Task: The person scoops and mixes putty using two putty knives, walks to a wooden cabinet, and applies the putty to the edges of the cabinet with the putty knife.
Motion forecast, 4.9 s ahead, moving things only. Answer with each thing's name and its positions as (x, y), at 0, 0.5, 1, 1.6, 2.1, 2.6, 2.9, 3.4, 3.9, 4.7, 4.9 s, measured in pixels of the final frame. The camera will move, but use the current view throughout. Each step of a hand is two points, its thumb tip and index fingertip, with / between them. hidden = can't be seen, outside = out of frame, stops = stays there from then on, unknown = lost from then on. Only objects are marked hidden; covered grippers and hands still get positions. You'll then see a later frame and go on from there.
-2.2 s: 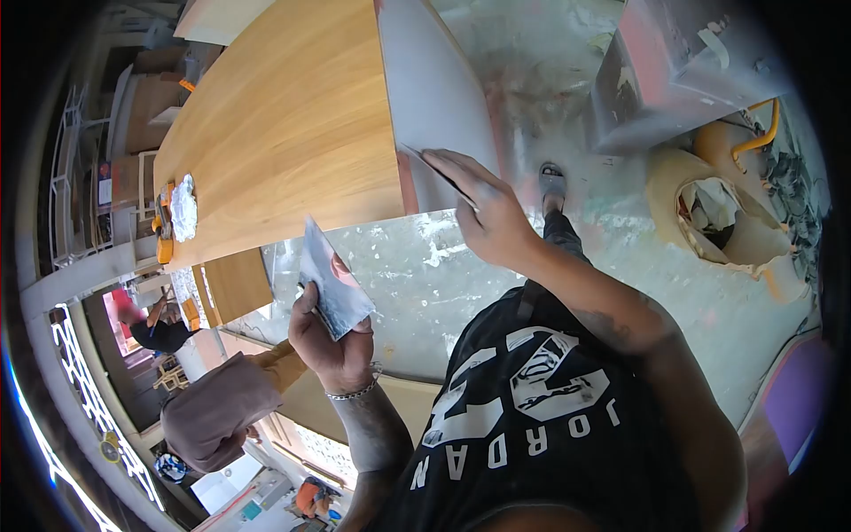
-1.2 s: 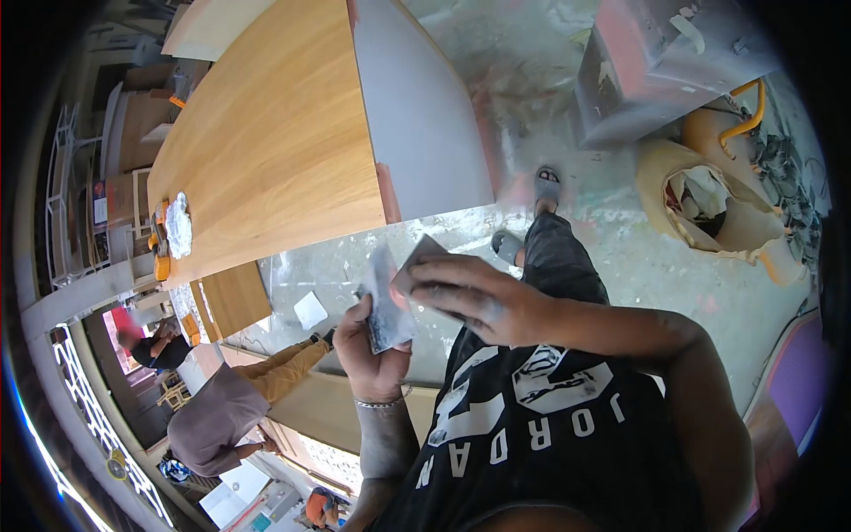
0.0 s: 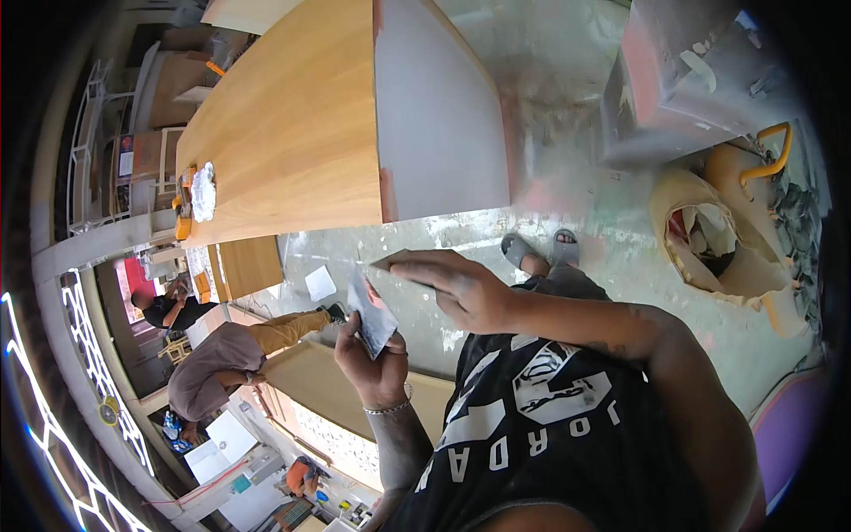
wide steel putty knife: (370, 314) (442, 307) (427, 299) (397, 286) (354, 294) (394, 313) (389, 310) (378, 293) (399, 283) (405, 294) (374, 303)
wide steel putty knife: (406, 271) (506, 309) (449, 301) (460, 235) (445, 155) (407, 131) (401, 155) (401, 192) (413, 257) (395, 248) (452, 249)
left hand: (350, 318)/(359, 290) (453, 355)/(441, 337) (403, 303)/(418, 279) (367, 282)/(389, 255) (327, 299)/(340, 270) (371, 314)/(382, 295) (365, 312)/(375, 293) (360, 297)/(367, 281) (377, 287)/(387, 269) (380, 298)/(389, 276) (349, 305)/(359, 275)
right hand: (444, 289)/(397, 271) (520, 278)/(508, 268) (498, 335)/(460, 329) (506, 273)/(472, 266) (473, 165)/(430, 147) (423, 143)/(395, 118) (410, 171)/(391, 135) (413, 209)/(395, 170) (458, 275)/(414, 266) (445, 256)/(383, 272) (491, 261)/(443, 252)

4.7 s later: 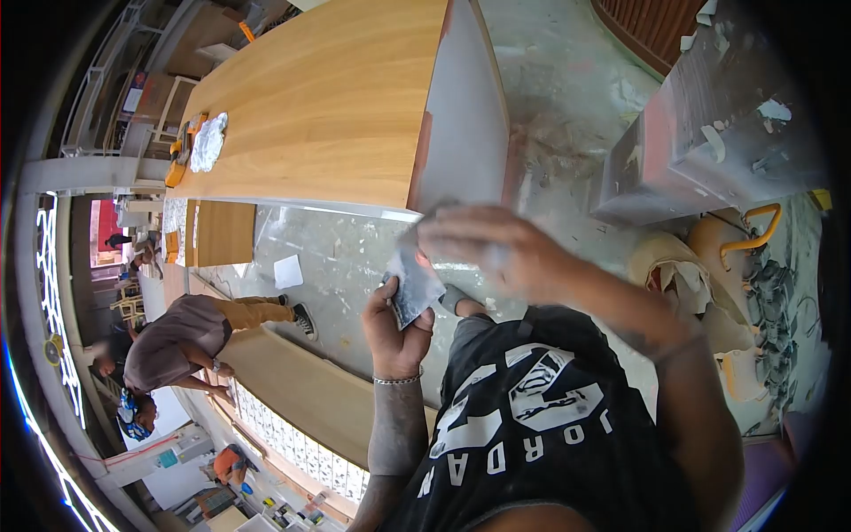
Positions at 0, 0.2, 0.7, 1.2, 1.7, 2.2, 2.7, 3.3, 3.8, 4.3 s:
wide steel putty knife: (412, 283) (383, 283) (386, 289) (384, 286) (375, 295) (382, 311) (389, 293) (386, 297) (463, 258) (445, 273)
wide steel putty knife: (436, 226) (474, 247) (444, 132) (425, 193) (467, 268) (448, 133) (433, 202) (485, 255) (528, 272) (486, 289)
left hand: (387, 282)/(400, 263) (358, 280)/(374, 252) (365, 290)/(377, 268) (362, 289)/(373, 266) (352, 289)/(367, 258) (360, 312)/(373, 287) (367, 294)/(380, 273) (361, 290)/(369, 262) (437, 304)/(464, 285) (426, 273)/(451, 253)
right hand: (477, 247)/(423, 245) (507, 266)/(467, 247) (455, 152)/(441, 114) (436, 218)/(427, 169) (490, 288)/(447, 277) (462, 153)/(442, 116) (443, 223)/(432, 176) (505, 279)/(474, 259) (554, 253)/(526, 236) (512, 344)/(483, 339)

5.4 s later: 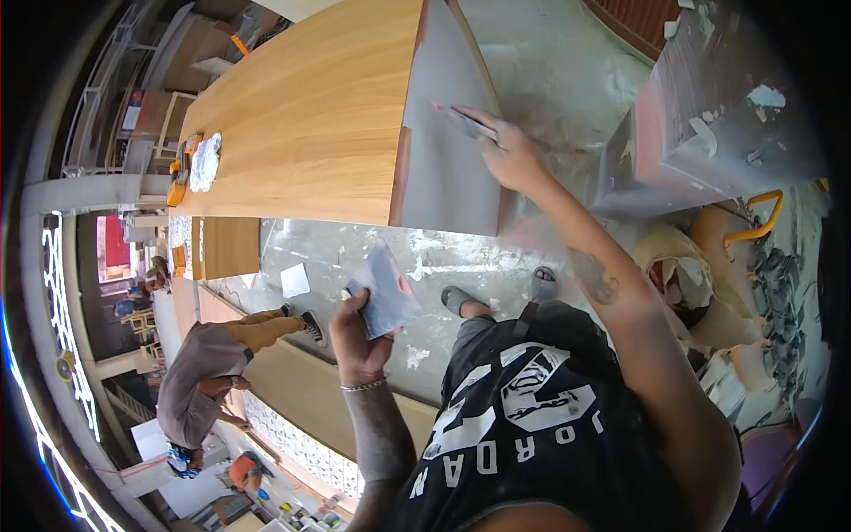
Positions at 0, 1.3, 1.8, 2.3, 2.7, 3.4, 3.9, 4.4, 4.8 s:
wide steel putty knife: (383, 293) (385, 268) (378, 242) (418, 283) (409, 305) (395, 291) (398, 262) (366, 290) (396, 291)
wide steel putty knife: (467, 122) (448, 188) (487, 258) (472, 184) (448, 97) (425, 137) (446, 202) (433, 94) (403, 242)
left hand: (359, 294)/(371, 273) (360, 270)/(371, 251) (361, 257)/(354, 237) (410, 273)/(416, 277) (395, 297)/(401, 313) (369, 292)/(379, 288) (372, 264)/(384, 251) (342, 292)/(350, 266) (377, 290)/(387, 271)
right hand: (489, 142)/(458, 115) (469, 206)/(433, 173) (507, 269)/(490, 234) (488, 190)/(478, 160) (466, 110)/(444, 89) (438, 155)/(424, 119) (474, 221)/(432, 192) (456, 102)/(418, 92) (450, 268)/(402, 261)

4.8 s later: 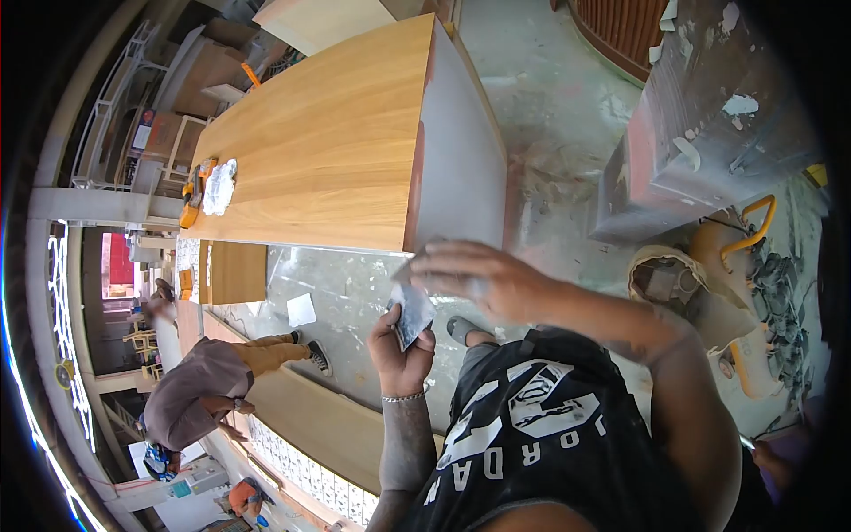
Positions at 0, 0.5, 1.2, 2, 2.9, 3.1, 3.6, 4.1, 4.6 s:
wide steel putty knife: (410, 311) (417, 265) (422, 328) (423, 315) (404, 303) (393, 306) (403, 321) (395, 339) (395, 335)
wide steel putty knife: (419, 263) (486, 281) (464, 124) (452, 151) (432, 209) (429, 237) (467, 303) (458, 122) (438, 144)
left hand: (391, 310)/(401, 293) (405, 276)/(400, 257) (406, 321)/(404, 341) (409, 310)/(414, 321) (373, 307)/(383, 293) (366, 311)/(376, 299) (388, 322)/(398, 310) (380, 343)/(383, 324) (379, 339)/(384, 324)
right hand: (460, 287)/(418, 279) (506, 290)/(488, 255) (483, 135)/(454, 110) (461, 163)/(443, 137) (444, 222)/(430, 189) (441, 253)/(425, 217) (488, 321)/(452, 313) (469, 136)/(450, 108) (449, 157)/(434, 129)

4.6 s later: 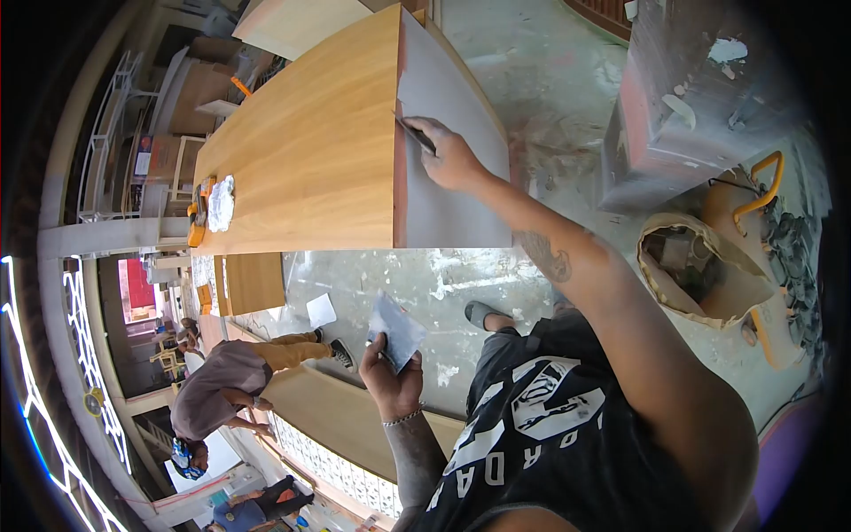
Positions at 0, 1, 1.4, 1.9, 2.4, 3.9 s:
wide steel putty knife: (395, 332) (389, 327) (371, 313) (441, 321) (394, 303) (364, 239)
wide steel putty knife: (416, 136) (415, 282) (484, 297) (481, 280) (498, 299) (428, 233)
left hand: (379, 338)/(383, 322) (375, 333)/(378, 319) (355, 329)/(348, 313) (431, 315)/(435, 325) (371, 303)/(381, 281) (347, 236)/(367, 214)
right hand: (429, 147)/(410, 121) (452, 300)/(407, 278) (497, 302)/(475, 280) (496, 279)/(484, 255) (517, 306)/(493, 299) (460, 255)/(419, 239)

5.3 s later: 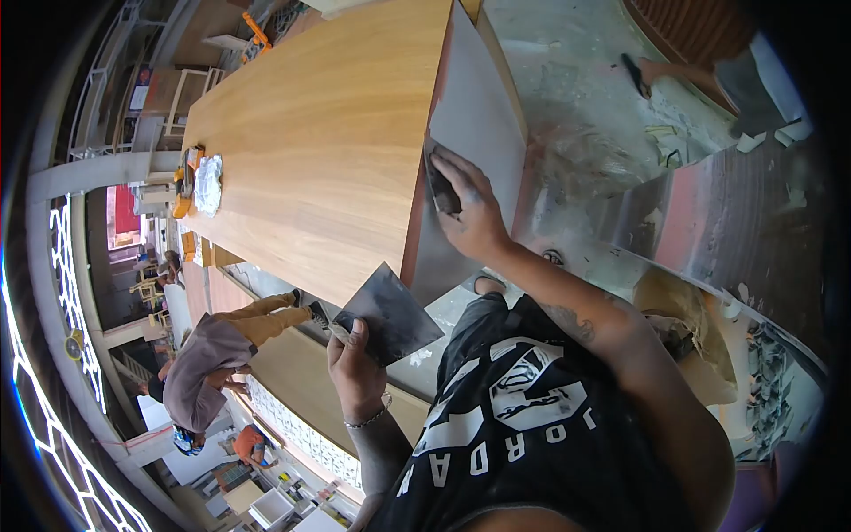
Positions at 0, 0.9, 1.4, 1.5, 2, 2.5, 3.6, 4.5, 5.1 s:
wide steel putty knife: (386, 317) (353, 332) (358, 359) (355, 369) (381, 413) (360, 432) (405, 426) (447, 389) (484, 352)
wide steel putty knife: (441, 184) (430, 238) (418, 300) (415, 311) (405, 421) (439, 443) (456, 434) (538, 367) (522, 373)
left hand: (353, 320)/(358, 305) (323, 346)/(335, 327) (331, 372)/(339, 352) (330, 381)/(337, 361) (367, 415)/(373, 406) (351, 441)/(348, 429) (387, 427)/(398, 411) (425, 394)/(433, 378) (460, 348)/(477, 344)
right hand: (443, 198)/(439, 158) (435, 259)/(427, 219) (423, 323)/(415, 289) (420, 334)/(412, 302) (433, 430)/(399, 428) (446, 449)/(435, 428) (446, 423)/(431, 413) (568, 362)/(567, 338) (562, 384)/(535, 381)

